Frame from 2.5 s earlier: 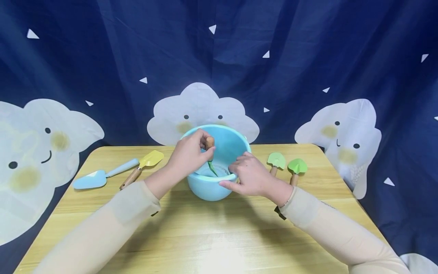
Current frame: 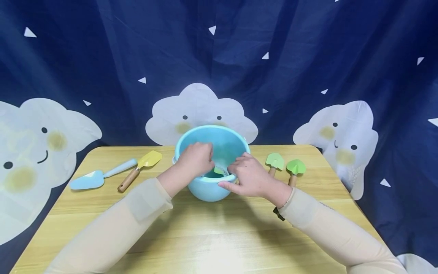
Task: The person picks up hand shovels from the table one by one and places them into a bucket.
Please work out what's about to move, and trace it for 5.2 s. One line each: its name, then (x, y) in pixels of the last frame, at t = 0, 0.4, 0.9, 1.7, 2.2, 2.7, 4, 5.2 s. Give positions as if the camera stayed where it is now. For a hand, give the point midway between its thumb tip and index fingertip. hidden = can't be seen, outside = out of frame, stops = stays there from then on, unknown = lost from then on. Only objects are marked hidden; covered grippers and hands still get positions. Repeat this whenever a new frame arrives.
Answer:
left hand: (208, 162) (205, 168) (205, 170) (202, 171) (202, 171) (203, 171) (206, 167) (202, 147)

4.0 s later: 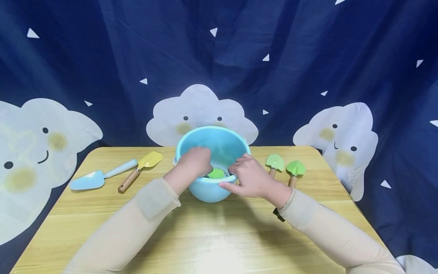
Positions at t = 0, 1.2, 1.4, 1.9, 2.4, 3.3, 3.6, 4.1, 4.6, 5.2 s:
left hand: (206, 167) (203, 147) (198, 147) (178, 145) (160, 147) (136, 158) (132, 161) (130, 168) (129, 174) (127, 179)

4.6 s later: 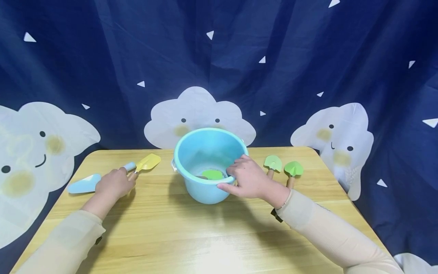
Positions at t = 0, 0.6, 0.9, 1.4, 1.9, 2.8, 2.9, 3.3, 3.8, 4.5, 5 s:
yellow hand shovel with wooden handle: (137, 171) (137, 171) (137, 171) (137, 171) (137, 171) (139, 172) (139, 171) (140, 172) (142, 170) (146, 170) (148, 170)
left hand: (127, 176) (126, 182) (125, 181) (124, 183) (124, 184) (127, 188) (127, 188) (132, 184) (135, 181) stops

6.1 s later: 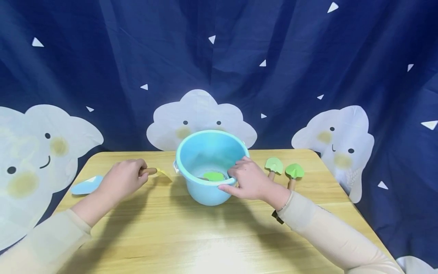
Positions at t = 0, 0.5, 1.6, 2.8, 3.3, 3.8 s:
yellow hand shovel with wooden handle: (154, 170) (155, 171) (154, 176) (149, 157) (150, 141) (154, 128)
left hand: (141, 174) (144, 171) (144, 169) (138, 149) (138, 130) (138, 120)

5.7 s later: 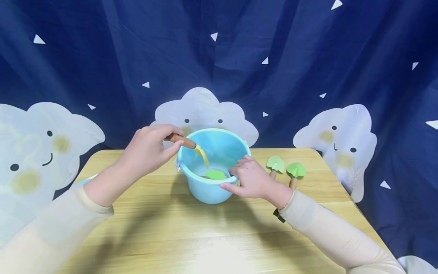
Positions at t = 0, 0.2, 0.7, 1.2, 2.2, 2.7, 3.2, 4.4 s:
yellow hand shovel with wooden handle: (195, 146) (197, 149) (202, 155) (204, 159) (208, 164) (209, 164) (211, 165) (213, 169)
left hand: (179, 140) (181, 142) (188, 149) (194, 154) (198, 161) (198, 163) (204, 167) (209, 170)

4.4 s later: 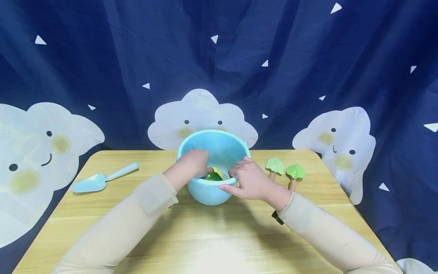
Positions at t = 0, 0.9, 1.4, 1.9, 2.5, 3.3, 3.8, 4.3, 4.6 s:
left hand: (209, 171) (207, 172) (203, 173) (202, 173) (204, 171) (206, 163) (206, 153) (201, 145) (193, 141)

